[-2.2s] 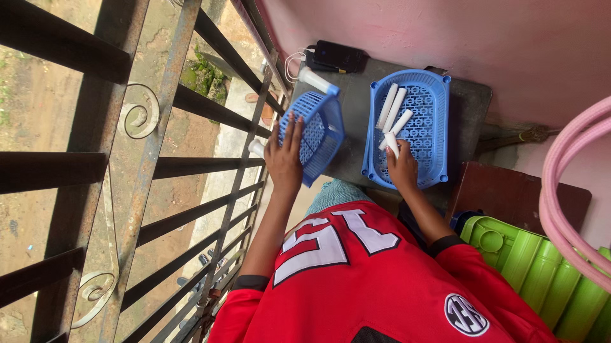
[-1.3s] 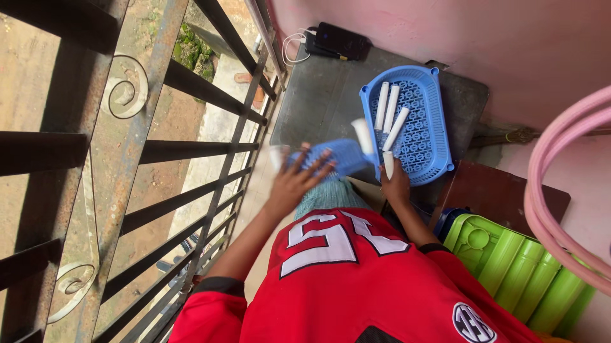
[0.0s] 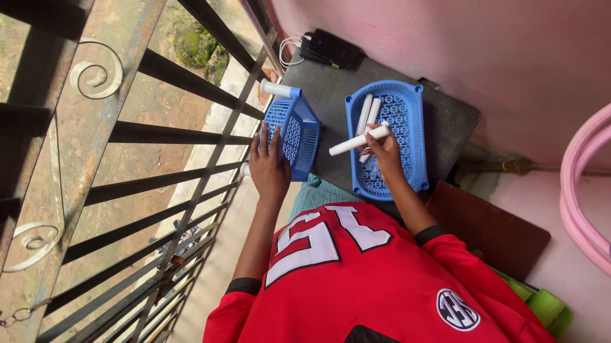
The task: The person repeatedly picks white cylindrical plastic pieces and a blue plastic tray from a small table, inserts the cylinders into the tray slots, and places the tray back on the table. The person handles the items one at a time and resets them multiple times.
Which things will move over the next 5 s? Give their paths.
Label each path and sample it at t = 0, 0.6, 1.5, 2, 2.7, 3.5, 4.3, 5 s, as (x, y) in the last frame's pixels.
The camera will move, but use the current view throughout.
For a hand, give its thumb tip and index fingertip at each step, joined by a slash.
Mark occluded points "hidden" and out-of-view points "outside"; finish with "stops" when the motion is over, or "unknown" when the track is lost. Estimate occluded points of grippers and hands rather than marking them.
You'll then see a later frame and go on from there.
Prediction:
blue plastic tray with white feet: (292, 136) (285, 160) (289, 168) (287, 167) (292, 165) (292, 162) (292, 163) (289, 167)
white plastic tube: (359, 141) (340, 126) (328, 136) (327, 138) (334, 143) (339, 141) (331, 142) (331, 149)
left hand: (280, 159)/(277, 130) (271, 171)/(268, 147) (287, 157)/(284, 135) (278, 156)/(278, 124) (286, 152)/(297, 123) (296, 156)/(313, 125) (287, 156)/(299, 120) (285, 163)/(303, 133)
right hand: (369, 137)/(370, 129) (359, 132)/(363, 124) (345, 145)/(345, 135) (341, 147)/(341, 135) (343, 156)/(348, 140) (341, 155)/(347, 135) (329, 155)/(339, 136) (327, 156)/(335, 148)

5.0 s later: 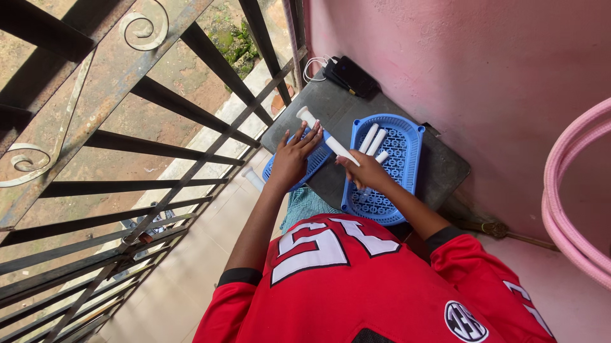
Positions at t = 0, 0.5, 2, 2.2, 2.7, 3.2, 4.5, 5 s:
left hand: (298, 155)/(323, 131) (303, 152)/(323, 127) (305, 155)/(282, 108) (303, 158)/(285, 113) (304, 158)/(281, 114) (306, 158)/(282, 115) (309, 154)/(284, 115) (304, 154)/(279, 115)
right hand: (339, 159)/(347, 154) (342, 154)/(352, 144) (336, 167)/(345, 141) (341, 165)/(349, 148) (339, 170)/(338, 165) (338, 167)/(342, 153) (333, 161)/(345, 147) (330, 158)/(335, 159)

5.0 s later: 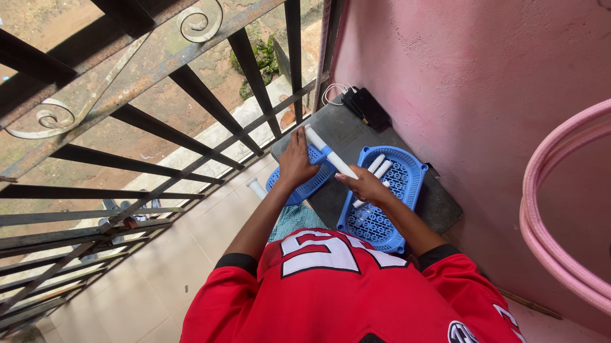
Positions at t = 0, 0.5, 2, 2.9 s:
blue plastic tray with white feet: (304, 175) (308, 173) (310, 148) (310, 150)
white plastic tube: (343, 167) (354, 164) (354, 119) (357, 121)
white plastic tube: (368, 196) (368, 196) (374, 196) (307, 179)
left hand: (315, 167)/(299, 125) (320, 193)/(293, 146) (312, 181)/(292, 142) (303, 190)/(300, 148)
right hand: (339, 175)/(342, 178) (361, 159)/(346, 172) (367, 205)/(374, 199) (326, 201)/(325, 181)

